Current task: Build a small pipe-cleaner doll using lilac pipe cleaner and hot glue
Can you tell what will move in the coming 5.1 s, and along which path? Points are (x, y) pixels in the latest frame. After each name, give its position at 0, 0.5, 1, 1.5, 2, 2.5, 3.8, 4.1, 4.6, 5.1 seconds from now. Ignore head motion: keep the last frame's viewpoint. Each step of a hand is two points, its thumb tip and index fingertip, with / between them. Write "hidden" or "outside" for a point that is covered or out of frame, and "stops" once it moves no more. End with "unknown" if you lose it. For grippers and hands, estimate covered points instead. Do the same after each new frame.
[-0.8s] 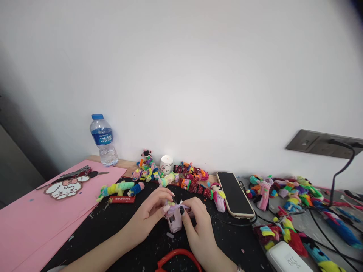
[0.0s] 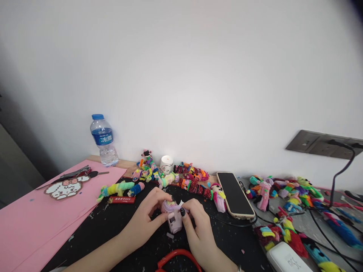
left hand: (170, 212)/(173, 203) (171, 213)/(172, 200) (173, 212)/(172, 197) (173, 211)/(174, 198) (174, 217)/(172, 197) (174, 218)/(173, 198) (173, 215)/(174, 201) stops
right hand: (186, 213)/(180, 216) (185, 213)/(181, 218) (185, 212)/(182, 220) (184, 212)/(181, 222) (183, 214)/(179, 224) (183, 214)/(181, 222) (183, 215)/(181, 227) stops

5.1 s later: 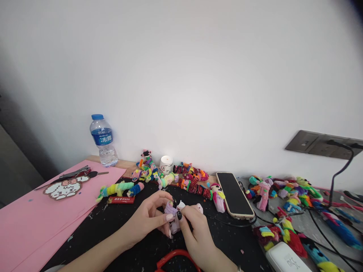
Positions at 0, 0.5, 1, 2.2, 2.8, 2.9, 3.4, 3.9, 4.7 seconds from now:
left hand: (174, 215)/(172, 202) (174, 215)/(172, 202) (172, 211)/(171, 203) (172, 211)/(172, 203) (173, 213)/(172, 205) (173, 213)/(172, 206) (171, 207)/(170, 198) (171, 209)/(172, 202) (166, 207)/(172, 196)
right hand: (182, 215)/(181, 228) (182, 215)/(182, 227) (182, 216)/(183, 229) (181, 216)/(182, 229) (181, 221)/(180, 234) (180, 224)/(178, 236) (182, 219)/(176, 225) (181, 218)/(179, 230) (184, 215)/(182, 227)

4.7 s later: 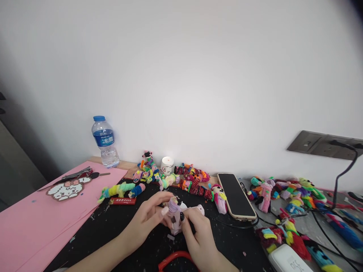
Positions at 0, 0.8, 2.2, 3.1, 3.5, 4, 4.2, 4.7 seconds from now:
left hand: (167, 208)/(173, 198) (161, 192)/(155, 207) (159, 187)/(158, 198) (161, 189)/(162, 196) (167, 206)/(167, 190) (171, 213)/(172, 198) (173, 214)/(173, 199) (175, 216)/(175, 202)

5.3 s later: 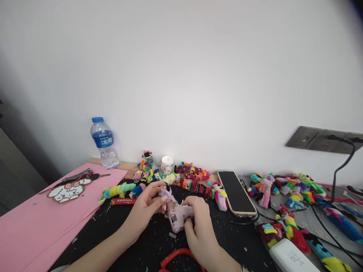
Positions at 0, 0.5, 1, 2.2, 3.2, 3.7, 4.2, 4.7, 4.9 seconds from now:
lilac pipe-cleaner doll: (166, 195) (158, 185) (157, 183) (163, 191) (163, 190) (163, 190) (163, 190) (163, 190) (161, 188)
pale pink hot glue gun: (178, 215) (177, 214) (181, 207) (188, 205) (189, 204) (188, 204) (189, 203) (188, 202) (189, 199)
left hand: (167, 195)/(166, 185) (159, 187)/(157, 177) (158, 185)/(155, 176) (165, 194)/(165, 183) (164, 191)/(164, 182) (165, 192)/(164, 183) (165, 192)/(165, 183) (164, 191)/(164, 183) (162, 189)/(161, 181)
right hand: (192, 222)/(183, 208) (191, 222)/(179, 205) (192, 215)/(183, 201) (189, 211)/(184, 211) (190, 208)/(187, 211) (188, 210)/(186, 212) (189, 209)/(186, 212) (189, 208)/(187, 210) (191, 206)/(186, 202)

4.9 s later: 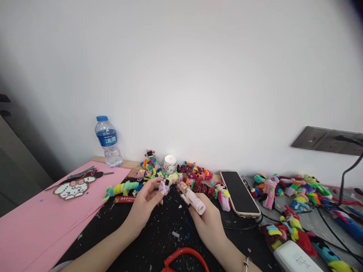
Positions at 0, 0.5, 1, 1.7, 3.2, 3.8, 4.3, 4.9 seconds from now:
lilac pipe-cleaner doll: (164, 187) (165, 193) (175, 208) (177, 209) (180, 214) (179, 216) (178, 218) (176, 221)
pale pink hot glue gun: (192, 199) (181, 209) stops
left hand: (165, 188)/(164, 180) (167, 196)/(168, 186) (172, 212)/(180, 203) (175, 212)/(177, 200) (175, 211)/(178, 211) (175, 210)/(179, 212) (175, 219)/(175, 215) (176, 218)/(172, 214)
right hand: (194, 205)/(189, 201) (195, 216)/(186, 203) (188, 220)/(185, 226) (190, 215)/(187, 225) (188, 220)/(184, 210) (188, 222)/(182, 205) (188, 225)/(180, 207) (186, 225)/(178, 209)

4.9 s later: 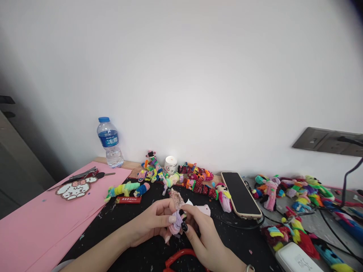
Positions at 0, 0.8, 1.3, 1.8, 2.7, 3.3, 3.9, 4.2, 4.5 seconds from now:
left hand: (177, 218)/(173, 215) (177, 219)/(174, 218) (177, 219)/(172, 217) (178, 216)/(175, 218) (179, 217)/(179, 222) (180, 217)/(177, 221) (181, 217)/(178, 219) stops
right hand: (187, 226)/(179, 209) (187, 226)/(179, 210) (187, 227)/(179, 211) (186, 227)/(179, 212) (185, 227)/(178, 212) (184, 227)/(178, 212) (185, 226)/(184, 221) (185, 223)/(183, 228) (186, 224)/(184, 230)

